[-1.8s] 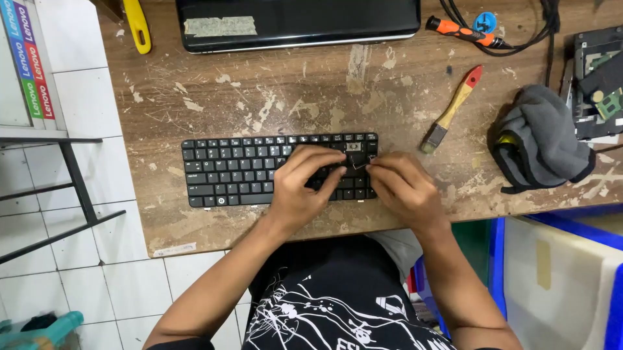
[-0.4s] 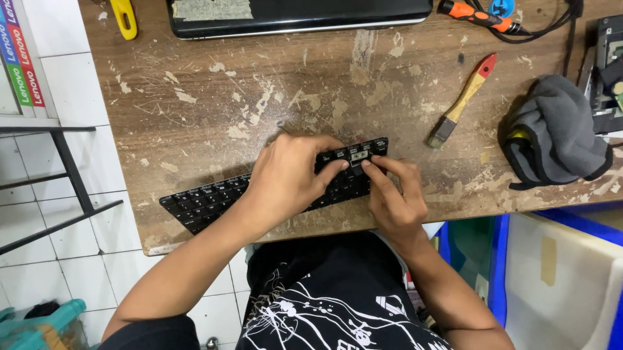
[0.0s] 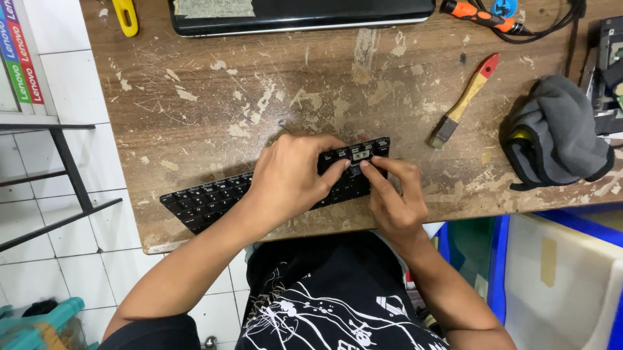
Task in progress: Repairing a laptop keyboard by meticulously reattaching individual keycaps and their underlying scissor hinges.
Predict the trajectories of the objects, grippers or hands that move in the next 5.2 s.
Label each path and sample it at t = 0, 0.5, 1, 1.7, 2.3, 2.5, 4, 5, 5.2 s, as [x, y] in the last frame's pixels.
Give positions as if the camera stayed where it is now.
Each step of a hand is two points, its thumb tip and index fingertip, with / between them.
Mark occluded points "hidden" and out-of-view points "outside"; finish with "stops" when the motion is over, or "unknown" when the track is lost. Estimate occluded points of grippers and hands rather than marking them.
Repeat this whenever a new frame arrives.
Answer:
left hand: [340, 169]/[342, 153] [341, 167]/[344, 155] [341, 171]/[343, 158] [345, 174]/[344, 162] [344, 177]/[344, 164] [342, 178]/[345, 165] [343, 183]/[344, 167] [341, 178]/[349, 164] [338, 181]/[347, 166]
right hand: [378, 164]/[361, 163] [379, 167]/[361, 163] [380, 168]/[361, 165] [383, 171]/[361, 168] [382, 173]/[361, 172] [383, 173]/[361, 172] [385, 175]/[360, 173] [379, 172]/[353, 171] [380, 174]/[356, 172]

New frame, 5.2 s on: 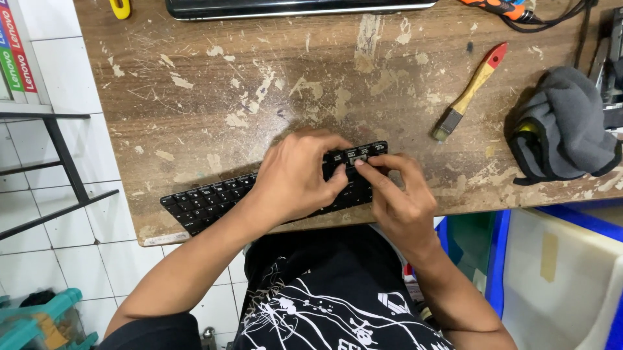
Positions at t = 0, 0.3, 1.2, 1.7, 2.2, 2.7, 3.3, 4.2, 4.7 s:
black laptop keyboard: [278, 192] [277, 192] [297, 210] [309, 213] [311, 213] [309, 213] [305, 204] stops
black backspace keycap: [350, 168] [350, 168] [369, 195] [370, 192] [371, 192] [372, 192] [367, 172] [370, 167] [363, 163]
left hand: [338, 174]/[348, 159] [335, 170]/[349, 153] [354, 195]/[379, 172] [359, 193]/[382, 165] [361, 190]/[382, 164] [362, 190]/[383, 163] [355, 173]/[378, 145] [356, 169]/[375, 150] [351, 163]/[364, 147]
right hand: [381, 166]/[357, 164] [380, 164]/[354, 164] [399, 193]/[378, 194] [403, 195]/[380, 190] [402, 195]/[381, 190] [402, 200]/[381, 190] [398, 164]/[374, 162] [380, 159]/[386, 150] [372, 153]/[374, 142]

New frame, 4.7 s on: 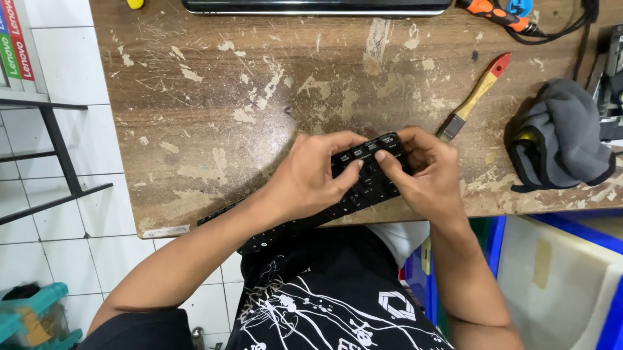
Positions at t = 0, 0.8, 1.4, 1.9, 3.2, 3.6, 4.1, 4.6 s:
black laptop keyboard: [311, 201] [300, 187] [289, 163] stops
black backspace keycap: [370, 162] [366, 139] [371, 138] [372, 139] [369, 138] [367, 135] [370, 136] [372, 139]
left hand: [359, 162]/[372, 147] [357, 142]/[361, 135] [349, 145]/[354, 125] [356, 144]/[360, 133] [350, 147]/[363, 122] [356, 136]/[361, 125] [355, 135]/[355, 125] [363, 128]/[363, 131]
right hand: [379, 153]/[381, 142] [365, 128]/[367, 123] [374, 137]/[377, 130] [376, 135]/[378, 138] [379, 134]/[378, 134] [376, 136]/[376, 133] [383, 132]/[379, 134] [388, 135]/[381, 132]

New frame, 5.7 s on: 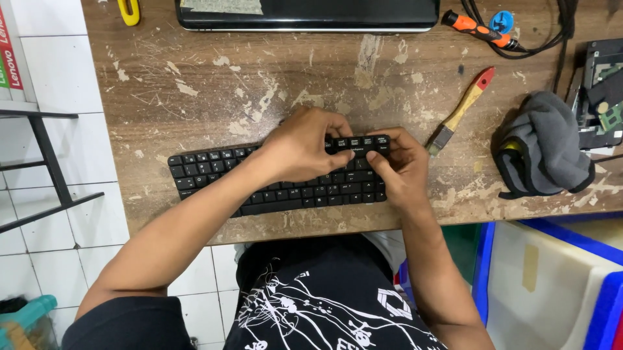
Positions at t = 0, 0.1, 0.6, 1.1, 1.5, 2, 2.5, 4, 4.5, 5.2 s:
left hand: [348, 156]/[347, 141] [347, 156]/[349, 141] [340, 149]/[346, 137] [342, 150]/[349, 140] [339, 140]/[348, 116] [338, 189]/[341, 151] [341, 188]/[341, 142] [356, 179]/[354, 126] [353, 158]/[349, 138] [349, 162]/[355, 144]
right hand: [368, 150]/[368, 132] [369, 151]/[370, 132] [374, 153]/[378, 121] [370, 148]/[373, 129] [395, 138]/[396, 126] [351, 174]/[354, 141] [359, 164]/[357, 140] [372, 148]/[383, 125] [364, 162]/[364, 128] [371, 160]/[370, 142]

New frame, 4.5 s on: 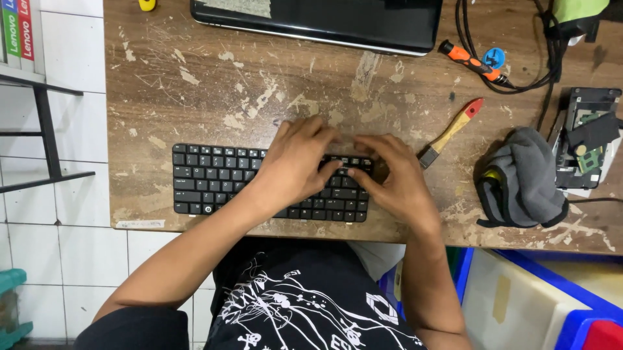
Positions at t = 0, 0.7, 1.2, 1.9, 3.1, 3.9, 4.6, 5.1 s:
black backspace keycap: [344, 171] [345, 167] [343, 166] [351, 168] [350, 167] [347, 153] [339, 152] [343, 149]
left hand: [338, 166]/[337, 146] [331, 168]/[340, 152] [329, 159]/[339, 144] [331, 167]/[335, 146] [335, 160]/[337, 139] [331, 153]/[332, 138] [324, 150]/[319, 135] [327, 148]/[320, 133]
right hand: [348, 172]/[351, 139] [355, 170]/[356, 153] [349, 168]/[354, 153] [359, 173]/[362, 154] [351, 166]/[356, 155] [345, 161]/[357, 147] [344, 159]/[345, 147] [347, 162]/[361, 144]

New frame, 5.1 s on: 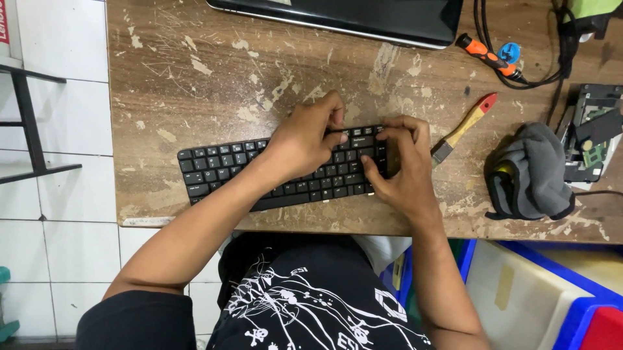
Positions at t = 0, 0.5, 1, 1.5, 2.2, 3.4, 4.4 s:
black laptop keyboard: [283, 170] [285, 171] [286, 172] [285, 170] [283, 176] [262, 127] [255, 133]
black backspace keycap: [361, 142] [365, 143] [362, 145] [364, 142] [361, 151] [346, 122] [339, 131]
left hand: [345, 141]/[338, 126] [355, 147]/[349, 126] [348, 144]/[356, 133] [348, 145]/[352, 132] [348, 145]/[357, 138] [336, 115]/[344, 104] [328, 121]/[342, 113]
right hand: [365, 155]/[380, 137] [370, 154]/[395, 117] [368, 143]/[370, 128] [384, 144]/[385, 134] [389, 153]/[378, 154] [371, 118]/[375, 106] [345, 134]/[345, 124]

